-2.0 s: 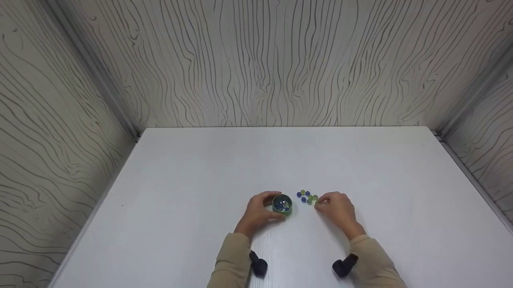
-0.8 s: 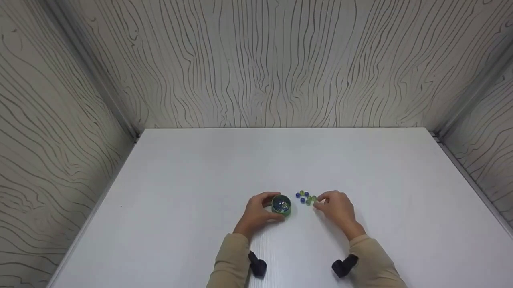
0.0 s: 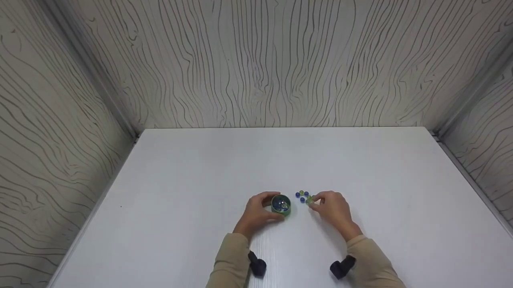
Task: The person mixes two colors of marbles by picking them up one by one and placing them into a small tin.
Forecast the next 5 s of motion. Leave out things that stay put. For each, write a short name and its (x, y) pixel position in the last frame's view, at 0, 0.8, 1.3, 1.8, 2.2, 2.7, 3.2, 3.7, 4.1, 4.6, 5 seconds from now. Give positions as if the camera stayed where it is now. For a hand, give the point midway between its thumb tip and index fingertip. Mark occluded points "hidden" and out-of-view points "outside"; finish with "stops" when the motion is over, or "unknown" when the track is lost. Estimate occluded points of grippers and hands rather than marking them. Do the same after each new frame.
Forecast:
green glass marble: (311, 202) (307, 202) (303, 202) (300, 201) (297, 201) (293, 202) (290, 202) (287, 202) (287, 202) (287, 203) hidden
right hand: (317, 210) (312, 211) (309, 210) (305, 210) (303, 209) (298, 209) (296, 209) stops

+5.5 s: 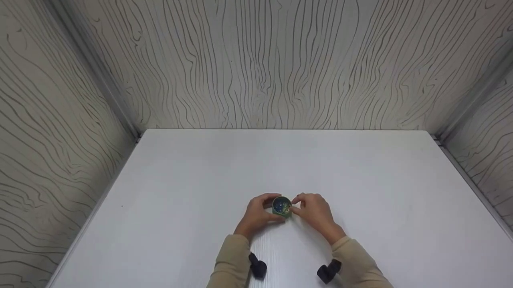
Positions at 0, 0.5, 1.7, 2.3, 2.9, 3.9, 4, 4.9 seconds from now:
right hand: (297, 213) (300, 214) (319, 208) stops

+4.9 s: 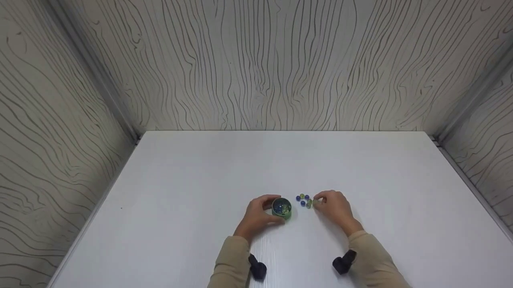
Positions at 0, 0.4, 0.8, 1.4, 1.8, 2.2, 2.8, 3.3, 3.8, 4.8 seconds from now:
green glass marble: (315, 202) (314, 202) (311, 202) (304, 204) (302, 205) (301, 204) (296, 204) (294, 205) (292, 206) (287, 207)
right hand: (321, 209) (320, 210) (316, 210) (309, 213) (307, 213) (305, 212) (301, 213) (299, 213) (297, 214) (294, 214)

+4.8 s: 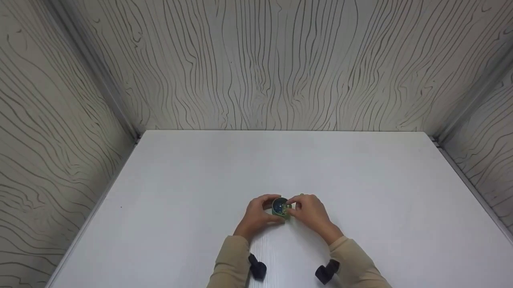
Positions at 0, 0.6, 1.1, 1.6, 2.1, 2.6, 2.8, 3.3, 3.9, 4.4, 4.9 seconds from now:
right hand: (293, 214) (291, 215) (293, 216) (296, 217) (300, 217) (304, 217) (305, 217) (309, 216) (312, 215) stops

